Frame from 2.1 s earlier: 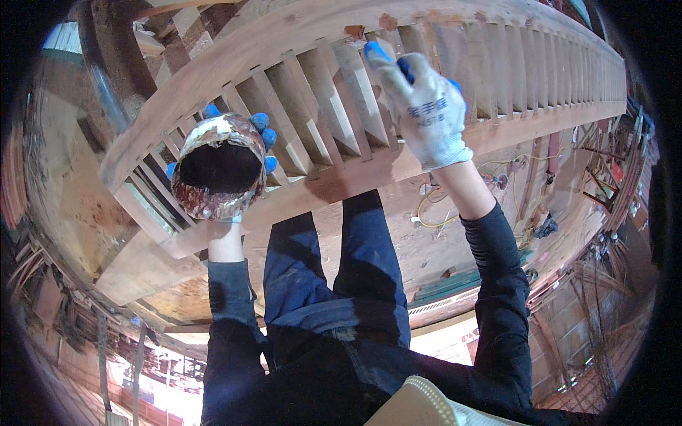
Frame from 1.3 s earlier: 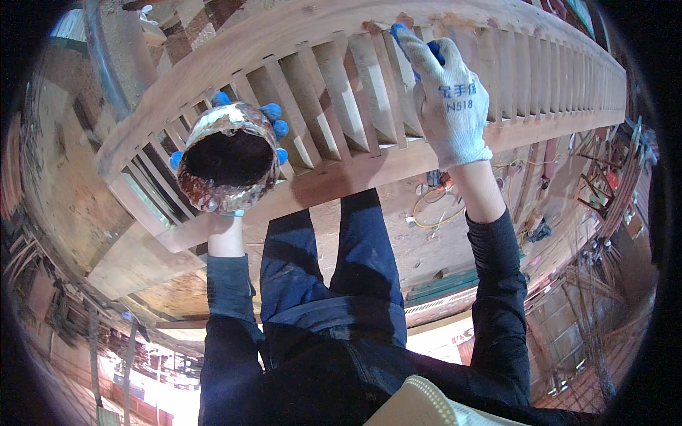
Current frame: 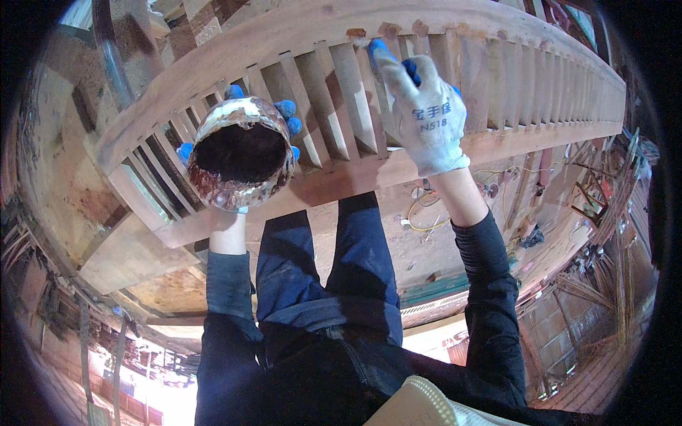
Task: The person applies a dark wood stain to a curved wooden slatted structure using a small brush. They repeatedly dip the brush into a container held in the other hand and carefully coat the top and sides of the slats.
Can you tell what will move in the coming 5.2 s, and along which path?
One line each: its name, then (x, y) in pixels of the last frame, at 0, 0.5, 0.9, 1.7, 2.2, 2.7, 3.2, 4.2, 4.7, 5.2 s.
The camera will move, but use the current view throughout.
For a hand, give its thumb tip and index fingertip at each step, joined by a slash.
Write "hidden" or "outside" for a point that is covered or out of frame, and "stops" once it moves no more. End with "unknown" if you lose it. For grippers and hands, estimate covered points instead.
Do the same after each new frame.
round stained container of dark paste: (242, 154) (244, 151) (245, 148) (246, 150) (248, 150) (250, 146) (196, 139) (193, 134) stops
small flat metal putty knife: (364, 44) (357, 38) (366, 55) (329, 56) (332, 41) (328, 38) (416, 168) (424, 155) (430, 142) (428, 154)
left hand: (199, 134)/(232, 88) (198, 129)/(236, 86) (211, 108)/(244, 82) (212, 112)/(247, 90) (195, 131)/(241, 87) (183, 135)/(241, 86) (191, 115)/(225, 81) (190, 103)/(236, 82) (191, 98)/(237, 80) (187, 113)/(238, 79)
right hand: (392, 84)/(380, 59) (396, 83)/(366, 51) (406, 96)/(374, 60) (370, 95)/(341, 65) (368, 83)/(346, 61) (379, 82)/(343, 46) (433, 212)/(427, 171) (438, 183)/(434, 171) (437, 177)/(438, 163) (442, 188)/(434, 164)

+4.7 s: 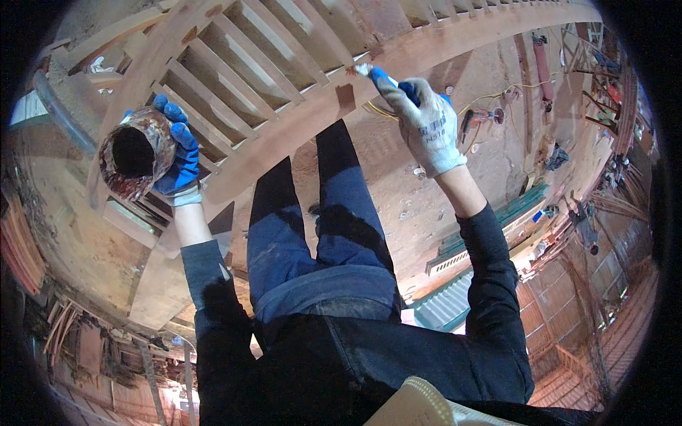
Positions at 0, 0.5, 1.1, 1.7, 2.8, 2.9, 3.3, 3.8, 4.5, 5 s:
round stained container of dark paste: (136, 153) (138, 153) (138, 149) (140, 151) (141, 149) (141, 150) (149, 139) (154, 129) (160, 121) (159, 120)
small flat metal putty knife: (362, 70) (363, 82) (333, 87) (335, 81) (367, 76) (363, 83) (361, 92) (323, 96) (316, 109) (322, 92)
right hand: (389, 104)/(380, 89) (399, 113)/(372, 90) (354, 120)/(363, 106) (372, 113)/(344, 92) (399, 115)/(377, 82) (389, 121)/(378, 84) (386, 113)/(363, 89) (354, 127)/(338, 112) (345, 137)/(328, 120) (352, 134)/(327, 105)

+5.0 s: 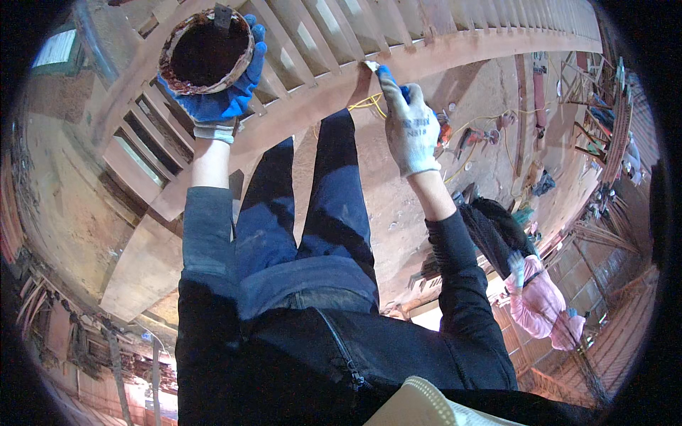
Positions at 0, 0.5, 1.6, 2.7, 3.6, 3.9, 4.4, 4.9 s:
round stained container of dark paste: (208, 54) (207, 54) (218, 49) (244, 50) (244, 50) (240, 52) (252, 47) (241, 60)
small flat metal putty knife: (373, 66) (367, 74) (381, 87) (255, 15) (253, 15) (250, 27) (245, 48) (340, 14)
right hand: (392, 109)/(378, 76) (395, 109)/(380, 77) (398, 110)/(383, 84) (258, 51)/(256, 39) (250, 41)/(252, 31) (247, 52)/(244, 39) (281, 37)/(276, 36) (364, 30)/(348, 21)

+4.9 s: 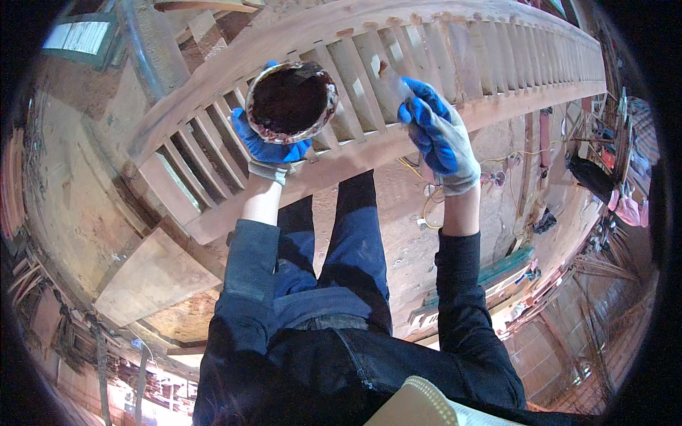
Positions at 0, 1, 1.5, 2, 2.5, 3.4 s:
round stained container of dark paste: (291, 102) (280, 114) (286, 110) (283, 110) (282, 107) (188, 132)
small flat metal putty knife: (394, 81) (327, 40) (327, 44) (327, 43) (328, 43) (371, 142)
left hand: (229, 106)/(274, 72) (241, 96)/(276, 73) (239, 101)/(273, 75) (235, 114)/(264, 86) (237, 113)/(265, 86) (162, 139)/(193, 98)
right hand: (415, 101)/(398, 87) (356, 70)/(345, 51) (348, 70)/(349, 50) (342, 66)/(348, 53) (358, 74)/(341, 50) (383, 169)/(385, 155)

